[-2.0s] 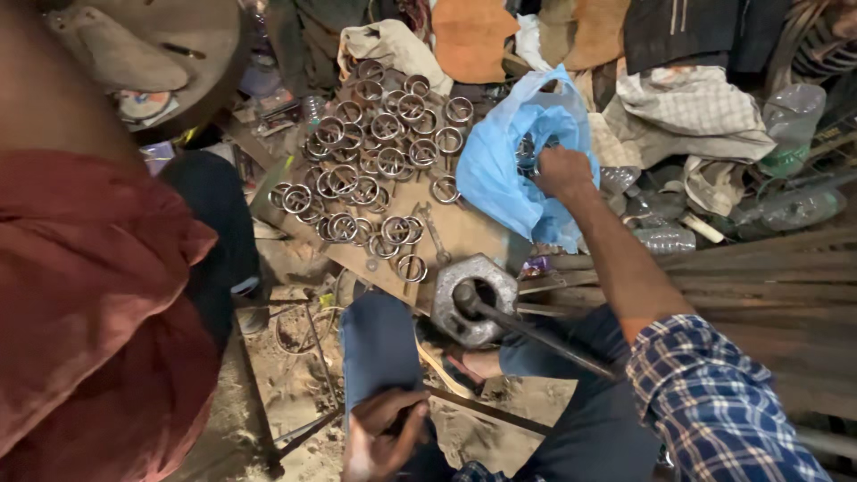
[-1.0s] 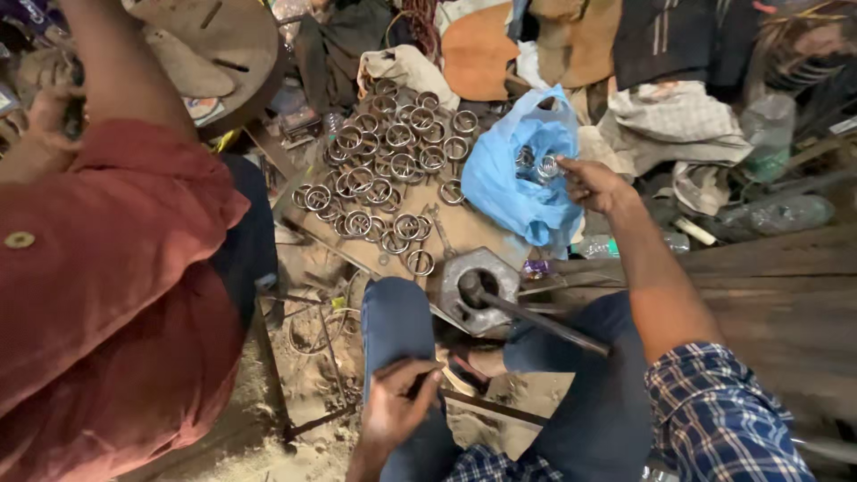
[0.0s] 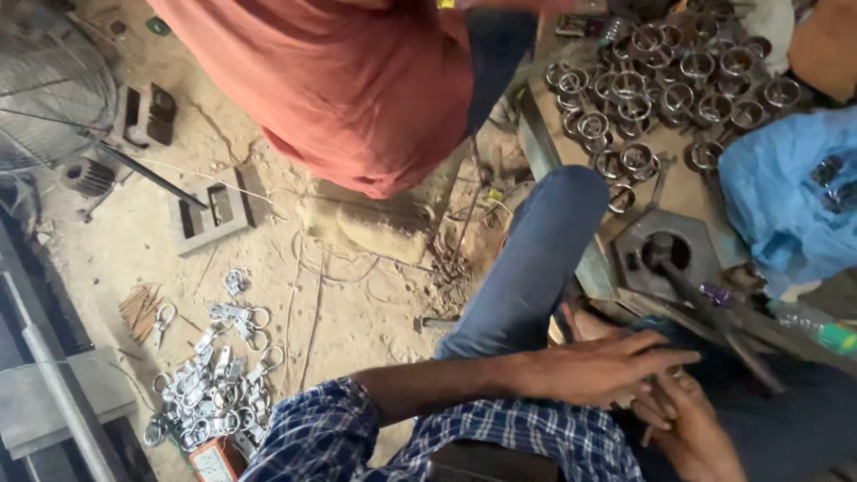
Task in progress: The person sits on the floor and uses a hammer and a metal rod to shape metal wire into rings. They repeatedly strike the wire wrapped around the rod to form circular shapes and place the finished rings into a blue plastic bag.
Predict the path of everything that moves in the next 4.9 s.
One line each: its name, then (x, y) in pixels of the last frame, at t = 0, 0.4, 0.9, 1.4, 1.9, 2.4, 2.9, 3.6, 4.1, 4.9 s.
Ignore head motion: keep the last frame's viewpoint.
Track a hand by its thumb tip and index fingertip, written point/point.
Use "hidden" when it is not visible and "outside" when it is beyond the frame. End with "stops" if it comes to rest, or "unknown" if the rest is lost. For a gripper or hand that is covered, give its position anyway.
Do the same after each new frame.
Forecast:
thick stack of silver wire rings: (703, 311) (629, 383) (632, 374) (642, 346) (655, 358) (659, 363) (643, 371) (659, 376) (672, 381) (723, 372)
thin rusty metal rod: (651, 426) (671, 418) (701, 408) (737, 395) (720, 388) (673, 394) (670, 396) (665, 377) (684, 385) (736, 373)
left hand: (639, 412)/(699, 363) (646, 417)/(678, 390) (653, 397)/(670, 371) (645, 326)/(670, 333) (663, 322)/(685, 343) (662, 331)/(690, 350) (659, 326)/(678, 358) (618, 356)/(639, 356) (646, 365)/(662, 351) (682, 366)/(707, 359)
right hand: (661, 372)/(659, 386) (652, 383)/(655, 409) (655, 386)/(637, 395) (792, 416)/(760, 395) (789, 414)/(750, 393) (693, 410)/(675, 389) (671, 400)/(645, 401) (686, 399)/(669, 390) (686, 411)/(690, 391) (752, 419)/(755, 407)

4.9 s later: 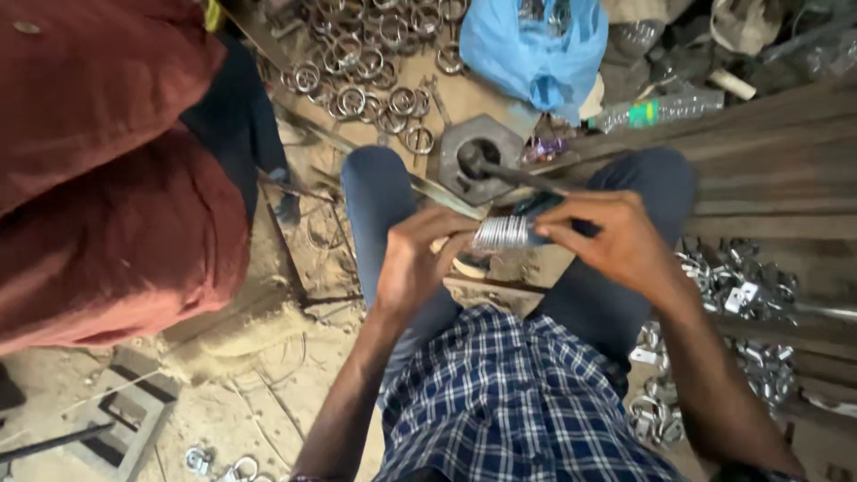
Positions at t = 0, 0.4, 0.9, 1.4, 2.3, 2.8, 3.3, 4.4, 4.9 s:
thick stack of silver wire rings: (502, 234) (503, 220) (499, 223) (496, 237) (499, 232) (487, 216) (491, 153) (534, 230) (552, 225)
thin rusty metal rod: (509, 228) (521, 219) (526, 215) (529, 222) (540, 221) (523, 206) (528, 161) (542, 223) (546, 229)
left hand: (474, 257)/(479, 239) (471, 230)/(471, 216) (465, 221)/(467, 205) (461, 221)/(462, 204) (458, 241)/(460, 221) (457, 216)/(460, 200) (452, 204)/(457, 184) (473, 233)/(480, 221) (468, 231)/(476, 215)
right hand: (547, 247)/(545, 236) (549, 232)/(543, 219) (537, 217)/(536, 211) (554, 207)/(557, 198) (570, 220)/(565, 207) (541, 204)/(541, 197) (556, 195)/(558, 192) (583, 222)/(588, 202) (599, 224)/(600, 201)

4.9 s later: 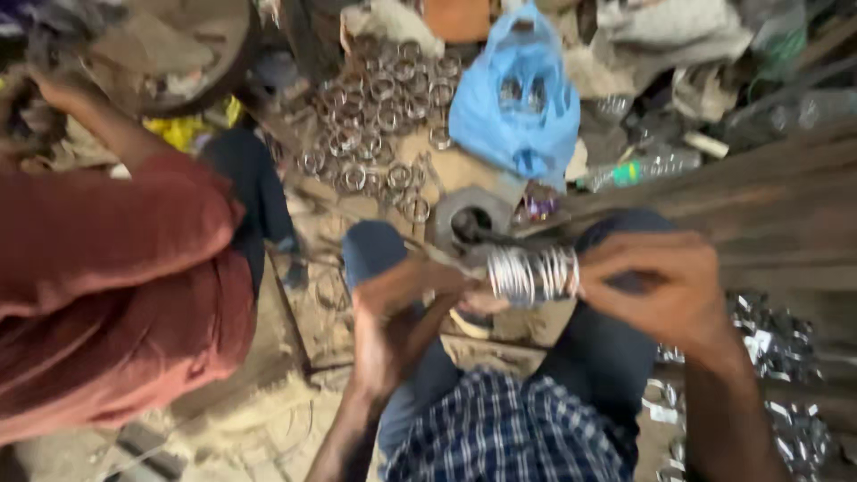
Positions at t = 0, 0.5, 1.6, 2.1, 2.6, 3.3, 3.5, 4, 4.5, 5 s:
thick stack of silver wire rings: (533, 273) (514, 265) (500, 246) (492, 254) (496, 270) (487, 285) (489, 283) (497, 300) (493, 306) (483, 316)
thin rusty metal rod: (528, 277) (523, 268) (507, 246) (501, 257) (503, 267) (496, 278) (496, 278) (491, 299) (478, 309) (511, 304)
left hand: (456, 282)/(461, 267) (454, 273)/(455, 262) (457, 282)/(456, 271) (459, 269)/(457, 255) (456, 278)/(455, 267) (464, 296)/(465, 278) (462, 296)/(467, 277) (503, 332)/(503, 272) (502, 338)/(500, 271) (507, 336)/(502, 294)
right hand: (577, 271)/(576, 250) (568, 260)/(566, 244) (556, 272)/(556, 265) (540, 278)/(539, 268) (542, 266)/(539, 254) (517, 291)/(511, 272) (520, 291)/(516, 274) (529, 292)/(524, 281) (522, 300)/(518, 291) (525, 302)/(524, 290)

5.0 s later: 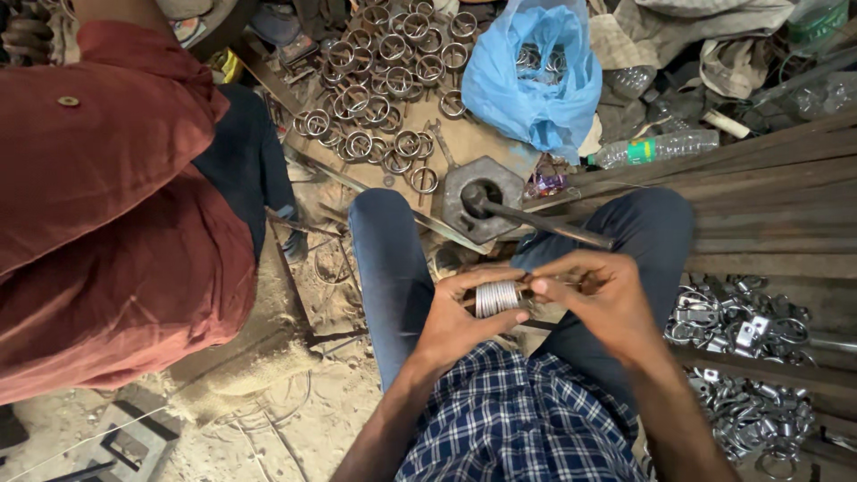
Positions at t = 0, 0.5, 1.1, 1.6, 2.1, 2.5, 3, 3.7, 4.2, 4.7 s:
thick stack of silver wire rings: (497, 299) (479, 306) (482, 311) (487, 204) (513, 102) (521, 84) (525, 78) (523, 79) (522, 78) (538, 72)
thin rusty metal rod: (525, 288) (518, 319) (530, 313) (669, 252) (681, 250) (671, 247) stops
left hand: (521, 319)/(518, 278) (503, 324)/(505, 286) (506, 330)/(510, 296) (492, 198)/(497, 175) (496, 84)/(526, 74) (501, 64)/(533, 57) (502, 54)/(539, 51) (502, 51)/(537, 52) (500, 47)/(534, 58) (510, 134)/(512, 141)
right hand: (540, 286)/(539, 274) (538, 332)/(529, 328) (547, 314)/(542, 319) (680, 282)/(671, 274) (685, 279)/(679, 271) (677, 276)/(673, 267) stops

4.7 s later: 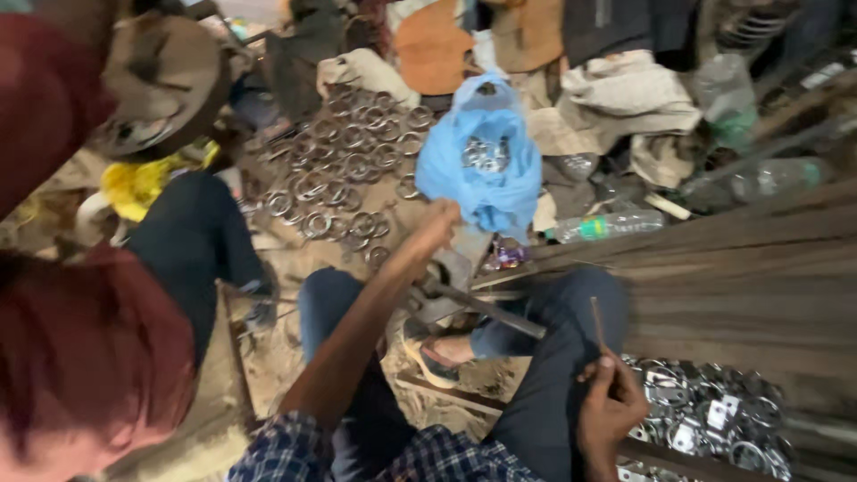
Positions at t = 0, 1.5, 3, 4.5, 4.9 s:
left hand: (451, 217)/(455, 222) (395, 282)/(406, 284) (485, 138)/(481, 133) (291, 373)/(314, 339) (300, 375)/(306, 335)

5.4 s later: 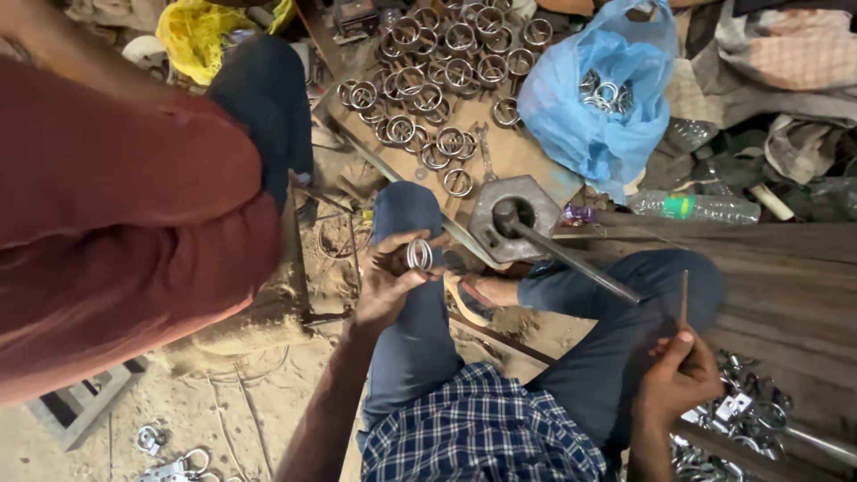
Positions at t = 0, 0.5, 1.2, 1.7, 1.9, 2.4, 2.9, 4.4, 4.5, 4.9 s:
thin rusty metal rod: (684, 301) (684, 299) (695, 307) (669, 313) (663, 316) (663, 304) (655, 311) (501, 231) (497, 230) hidden
left hand: (421, 275)/(419, 235) (420, 274)/(420, 240) (426, 261)/(422, 222) (421, 259)/(417, 222) (424, 261)/(421, 221) (421, 260)/(417, 219) (417, 266)/(415, 224) (434, 267)/(434, 229) stops
right hand: (685, 332)/(679, 327) (685, 331)/(680, 325) (707, 331)/(708, 323) (693, 342)/(696, 337) (683, 339)/(688, 333) (679, 324)/(677, 312) (670, 324)/(664, 312) (514, 236)/(520, 224) (506, 237)/(510, 226) (497, 227)/(499, 219)

